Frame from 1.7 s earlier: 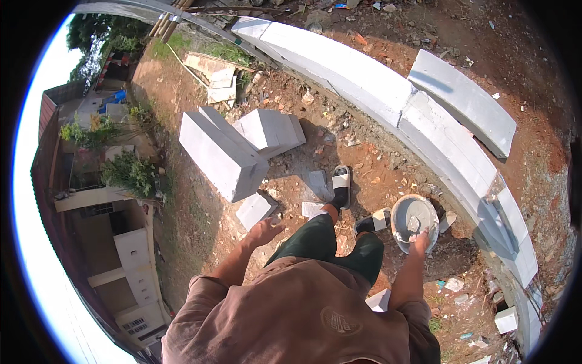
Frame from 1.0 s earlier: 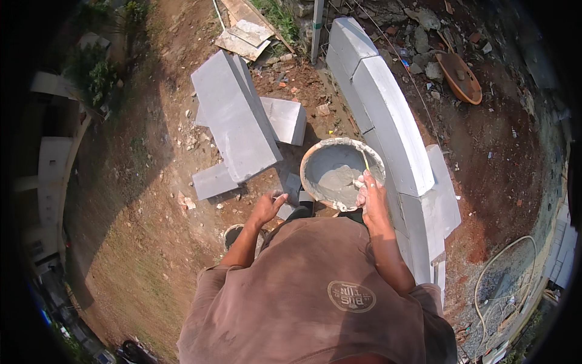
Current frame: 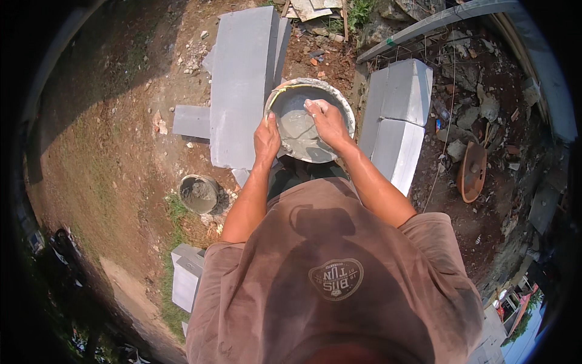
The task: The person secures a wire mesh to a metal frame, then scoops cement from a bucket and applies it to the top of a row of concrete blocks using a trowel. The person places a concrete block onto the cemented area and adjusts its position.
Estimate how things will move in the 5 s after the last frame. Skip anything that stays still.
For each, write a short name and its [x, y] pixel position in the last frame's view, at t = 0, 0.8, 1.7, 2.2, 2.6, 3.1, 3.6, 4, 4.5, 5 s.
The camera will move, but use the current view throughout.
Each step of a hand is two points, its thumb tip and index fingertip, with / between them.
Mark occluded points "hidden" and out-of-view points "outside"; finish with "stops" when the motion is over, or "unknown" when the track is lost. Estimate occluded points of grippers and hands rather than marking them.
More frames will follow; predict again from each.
cement-crusted bucket with yellow handle: [308, 120] [311, 121] [310, 119] [312, 119] [315, 120] [313, 121] [321, 119] [323, 116] [325, 118] [324, 122]
masonry trowel with wooden handle: [305, 123] [319, 128] [315, 117] [311, 103] [317, 106] [313, 116] [360, 103] [325, 144] [323, 150] [316, 145]
left hand: [275, 115]/[278, 122] [267, 103]/[267, 113] [278, 125]/[276, 139] [277, 124]/[279, 139] [276, 126]/[280, 141] [288, 127]/[280, 139] [295, 124]/[289, 130] [299, 120]/[292, 127] [300, 116]/[289, 125] [300, 119]/[288, 124]
right hand: [314, 104]/[314, 108] [338, 130]/[342, 138] [325, 117]/[332, 122] [325, 92]/[334, 81] [274, 83]/[282, 65] [323, 120]/[336, 116] [378, 125]/[381, 120] [344, 158]/[345, 150] [344, 168]/[343, 158] [332, 163]/[330, 153]

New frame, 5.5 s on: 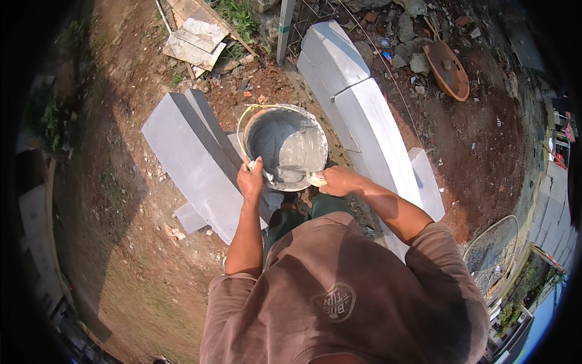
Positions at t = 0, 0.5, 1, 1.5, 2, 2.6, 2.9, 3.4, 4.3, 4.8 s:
masonry trowel with wooden handle: [300, 176] [314, 138] [295, 166] [345, 84] [364, 74] [313, 143] [299, 158] [358, 102] [321, 143] [301, 156]
right hand: [324, 188]/[320, 177] [330, 156]/[334, 146] [313, 183]/[314, 179] [352, 112]/[353, 109] [367, 97]/[378, 89] [330, 163]/[336, 152] [305, 172]/[307, 169] [365, 127]/[369, 121] [338, 166]/[344, 155] [318, 177]/[316, 174]

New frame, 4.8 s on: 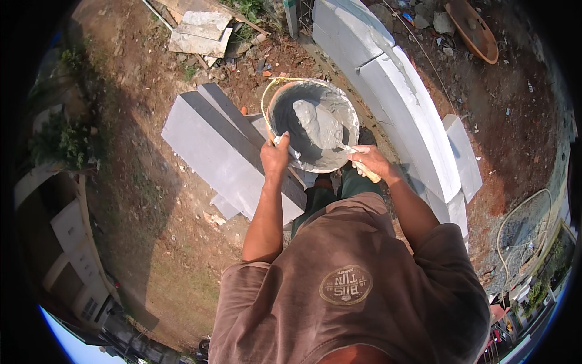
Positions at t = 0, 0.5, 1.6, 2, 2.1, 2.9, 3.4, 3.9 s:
masonry trowel with wooden handle: [330, 136] [427, 107] [341, 132] [370, 24] [369, 19] [348, 24] [335, 31] [342, 48]
right hand: [351, 157]/[348, 152] [427, 139]/[437, 128] [363, 150]/[363, 146] [381, 50]/[392, 39] [378, 44]/[389, 34] [347, 32]/[354, 36] [334, 42]/[335, 46] [349, 67]/[354, 66]

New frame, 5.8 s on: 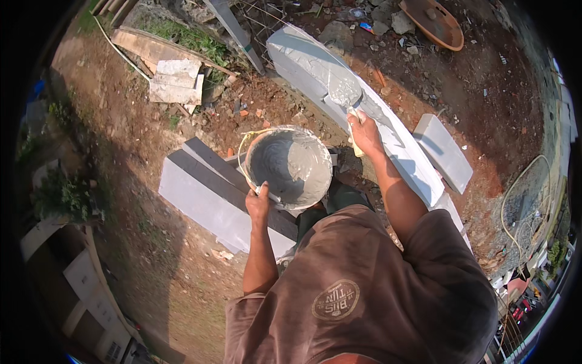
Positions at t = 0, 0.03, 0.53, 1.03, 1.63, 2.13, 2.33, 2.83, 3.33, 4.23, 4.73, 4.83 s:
masonry trowel with wooden handle: [346, 100] [352, 98] [341, 140] [314, 170] [391, 128] [387, 136] [359, 126] [345, 117] [316, 120] [359, 102] [382, 125] [383, 130]
right hand: [348, 118]/[354, 113] [354, 113]/[360, 109] [355, 169]/[364, 153] [328, 185]/[328, 178] [398, 157]/[405, 141] [389, 152]/[383, 152] [358, 138]/[349, 143] [337, 139]/[346, 137] [314, 146]/[320, 141] [354, 117]/[364, 115] [380, 137]/[381, 140] [384, 143]/[380, 147]

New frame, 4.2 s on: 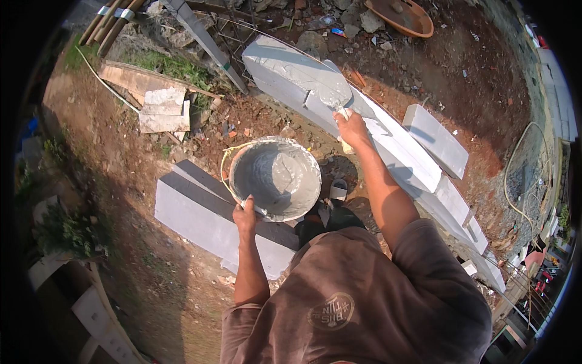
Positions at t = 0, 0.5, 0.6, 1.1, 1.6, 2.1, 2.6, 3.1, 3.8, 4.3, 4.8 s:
masonry trowel with wooden handle: [336, 98] [364, 117] [366, 121] [362, 133] [385, 148] [382, 147] [347, 135] [370, 127] [300, 162] [332, 171] [414, 163]
right hand: [334, 114]/[345, 111] [363, 128]/[366, 132] [369, 133]/[367, 139] [359, 151]/[371, 148] [393, 163]/[385, 165] [383, 164]/[380, 164] [347, 164]/[351, 157] [371, 142]/[379, 141] [311, 175]/[305, 167] [357, 194]/[354, 181] [412, 181]/[420, 169]

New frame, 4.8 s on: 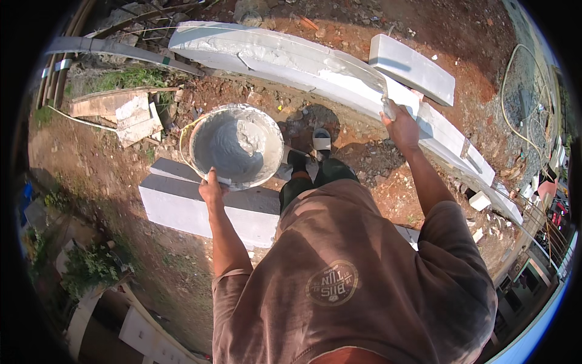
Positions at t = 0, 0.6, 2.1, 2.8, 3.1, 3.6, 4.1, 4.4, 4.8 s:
masonry trowel with wooden handle: [381, 95] [349, 92] [266, 130] [306, 129] [389, 95] [357, 108] [323, 108] [293, 93] [270, 136]
left hand: [212, 168]/[214, 174] [212, 169]/[214, 174] [219, 165]/[220, 173] [217, 164]/[219, 171] [215, 164]/[215, 169] [215, 165]/[217, 173] [216, 167]/[217, 174] [220, 167]/[222, 173] [223, 163]/[223, 170]
right hand: [384, 115]/[391, 100] [352, 114]/[363, 108] [291, 139]/[293, 130] [333, 145]/[332, 139] [397, 121]/[404, 106] [363, 122]/[356, 131] [329, 132]/[328, 136] [305, 120]/[305, 126] [288, 148]/[294, 135]

